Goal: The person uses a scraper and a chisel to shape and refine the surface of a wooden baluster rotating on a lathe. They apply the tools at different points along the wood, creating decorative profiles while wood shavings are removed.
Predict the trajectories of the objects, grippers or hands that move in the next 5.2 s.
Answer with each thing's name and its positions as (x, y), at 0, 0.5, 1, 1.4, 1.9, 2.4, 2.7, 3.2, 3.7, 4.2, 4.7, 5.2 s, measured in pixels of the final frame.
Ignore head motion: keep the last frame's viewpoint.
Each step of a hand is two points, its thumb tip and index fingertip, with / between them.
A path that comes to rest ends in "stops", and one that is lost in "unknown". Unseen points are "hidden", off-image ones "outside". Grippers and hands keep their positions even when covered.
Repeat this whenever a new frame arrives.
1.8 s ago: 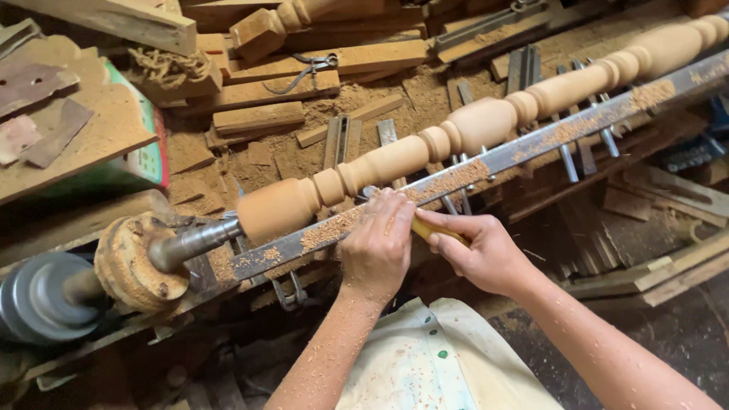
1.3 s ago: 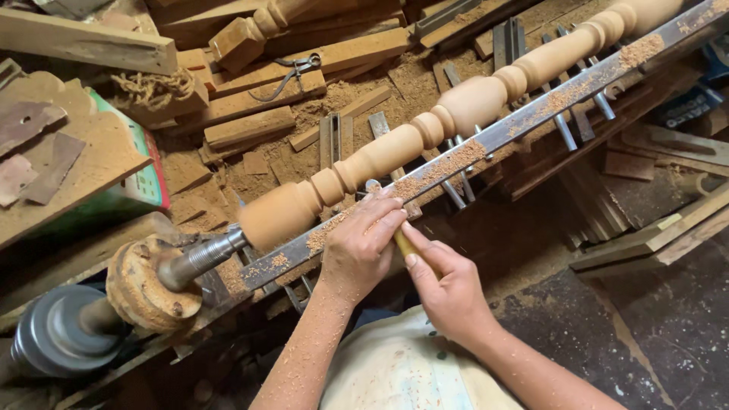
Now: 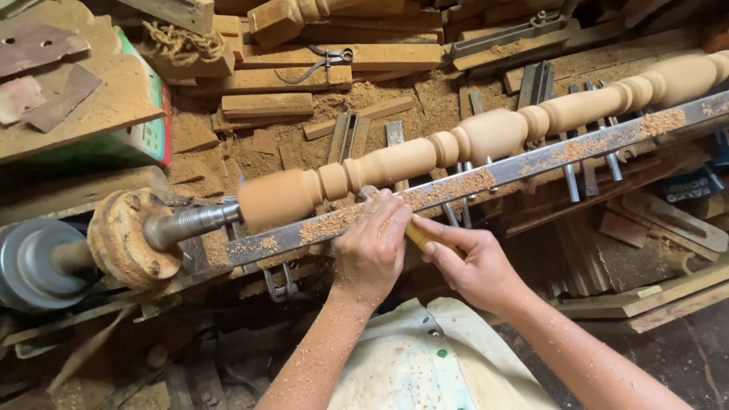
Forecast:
round-nosed chisel with yellow wooden handle: (415, 232) (414, 235) (416, 235) (415, 237) (411, 247) (411, 249) (413, 245) (412, 239) (414, 234) (415, 227) (389, 252) (393, 248)
left hand: (398, 223)/(404, 207) (398, 226)/(406, 208) (400, 223)/(406, 207) (401, 225)/(408, 207) (406, 231)/(417, 218) (409, 240)/(419, 222) (403, 231)/(418, 213) (400, 225)/(411, 208) (399, 220)/(409, 205) (399, 216)/(407, 198) (379, 240)/(392, 224) (382, 235)/(390, 220)
right hand: (428, 248)/(414, 221) (427, 249)/(413, 217) (429, 252)/(417, 222) (428, 254)/(415, 224) (414, 269)/(420, 234) (410, 268)/(417, 236) (416, 265)/(417, 232) (420, 261)/(416, 227) (426, 252)/(416, 221) (428, 239)/(413, 210) (392, 278)/(393, 243) (402, 272)/(398, 239)

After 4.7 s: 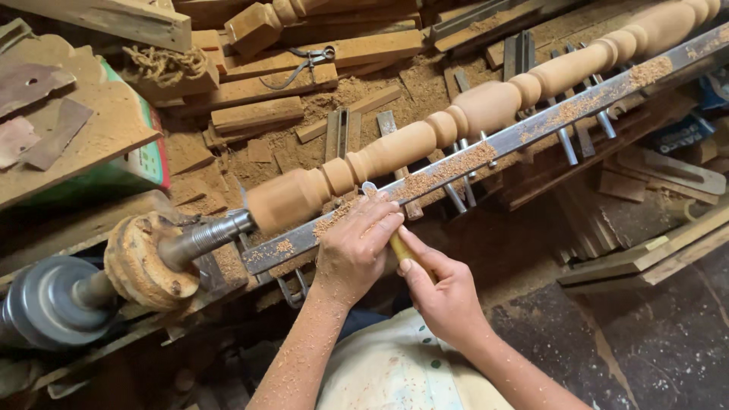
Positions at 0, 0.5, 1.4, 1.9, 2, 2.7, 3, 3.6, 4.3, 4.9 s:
round-nosed chisel with yellow wooden handle: (398, 243) (400, 238) (404, 236) (406, 229) (406, 229) (400, 239) (401, 242) (398, 246) (391, 251) (385, 252)
left hand: (386, 232)/(397, 215) (389, 226)/(395, 210) (388, 225)/(395, 210) (388, 222)/(393, 203) (386, 222)/(393, 203) (386, 228)/(393, 208) (388, 228)/(395, 213) (387, 231)/(395, 214) (384, 236)/(391, 220) (371, 238)/(380, 220)
right hand: (404, 267)/(400, 232) (413, 260)/(404, 228) (416, 260)/(408, 226) (425, 244)/(409, 216) (422, 245)/(407, 215) (411, 259)/(400, 226) (410, 260)/(402, 227) (408, 267)/(402, 233) (394, 269)/(396, 234) (391, 273)/(387, 237)

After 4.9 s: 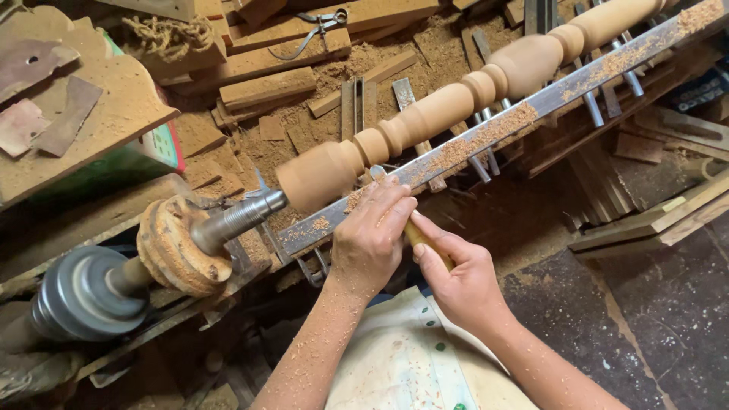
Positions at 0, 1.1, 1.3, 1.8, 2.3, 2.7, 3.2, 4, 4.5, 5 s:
round-nosed chisel with yellow wooden handle: (412, 230) (411, 228) (414, 222) (414, 214) (411, 226) (409, 228) (413, 222) (415, 239) (461, 219) (462, 204)
left hand: (399, 216)/(408, 198) (394, 216)/(402, 195) (395, 214)/(403, 193) (393, 212)/(401, 188) (393, 217)/(402, 196) (393, 218)/(402, 198) (395, 214)/(404, 192) (404, 223)/(413, 206) (458, 209)/(467, 189) (452, 189)/(465, 171)
right hand: (419, 252)/(413, 216) (420, 247)/(411, 212) (426, 239)/(412, 208) (430, 230)/(409, 204) (425, 244)/(410, 211) (419, 249)/(409, 214) (427, 236)/(410, 205) (422, 261)/(417, 221) (458, 242)/(470, 200) (463, 235)/(464, 184)

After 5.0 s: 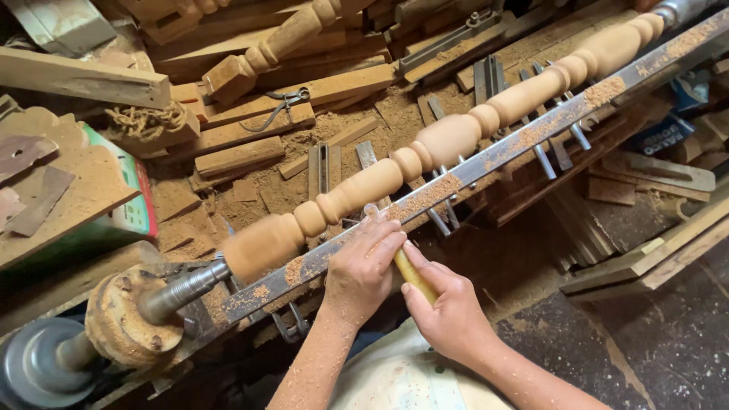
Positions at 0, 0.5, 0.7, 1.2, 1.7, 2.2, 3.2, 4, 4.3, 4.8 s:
round-nosed chisel with yellow wooden handle: (402, 261) (407, 249) (407, 248) (401, 256) (383, 271) (390, 259) (384, 270) (389, 251) (389, 248) (392, 245)
left hand: (392, 247)/(400, 231) (389, 242)/(399, 224) (387, 243)/(396, 223) (385, 247)/(392, 230) (372, 264)/(383, 245) (375, 249)/(377, 233) (375, 256)/(379, 239) (371, 247)/(373, 228) stops
right hand: (406, 290)/(406, 241) (420, 276)/(408, 232) (421, 271)/(406, 230) (411, 272)/(397, 237) (394, 299)/(390, 258) (409, 281)/(391, 245) (396, 292)/(389, 256) (410, 270)/(389, 237) (411, 262)/(387, 233) (413, 257)/(388, 232)

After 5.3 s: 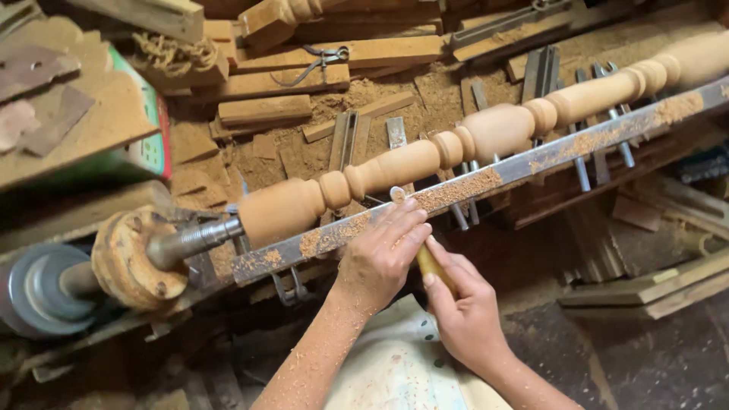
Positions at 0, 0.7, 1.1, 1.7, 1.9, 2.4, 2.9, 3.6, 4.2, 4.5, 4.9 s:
right hand: (431, 280)/(428, 243) (434, 271)/(427, 234) (440, 262)/(429, 226) (427, 287)/(431, 249) (421, 284)/(428, 246) (434, 280)/(433, 245) (441, 276)/(436, 238) (425, 283)/(420, 239) (423, 283)/(420, 244) (426, 280)/(420, 242) (434, 266)/(420, 233)

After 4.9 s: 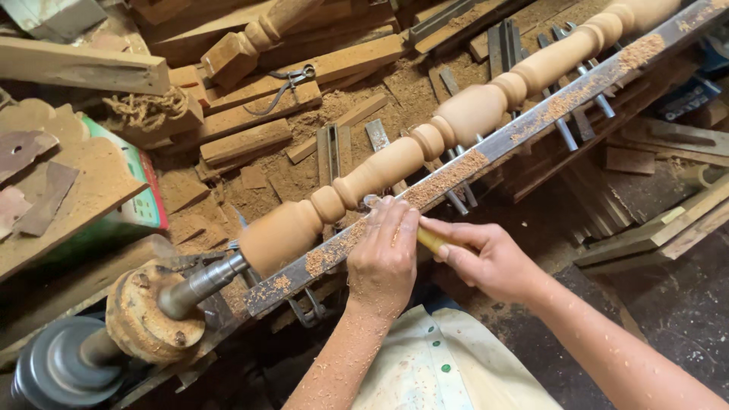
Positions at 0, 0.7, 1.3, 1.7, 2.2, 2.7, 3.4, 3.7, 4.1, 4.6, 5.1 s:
round-nosed chisel with yellow wooden handle: (423, 236) (423, 249) (422, 238) (415, 251) (419, 244) (417, 238) (416, 238) (413, 245) (415, 250) (426, 248) (428, 249)
left hand: (407, 230)/(412, 209) (413, 239)/(418, 219) (403, 229)/(408, 209) (406, 238)/(412, 220) (404, 237)/(407, 215) (398, 232)/(402, 209) (398, 231)/(400, 210) (401, 236)/(405, 215) (404, 237)/(410, 217) (417, 237)/(425, 215) (423, 238)/(430, 216)
right hand: (442, 253)/(421, 224) (434, 272)/(425, 236) (441, 255)/(422, 226) (423, 277)/(417, 240) (435, 262)/(417, 229) (433, 251)/(410, 220) (430, 252)/(409, 221) (429, 263)/(414, 228) (425, 272)/(417, 234) (434, 269)/(429, 233) (432, 269)/(434, 233)

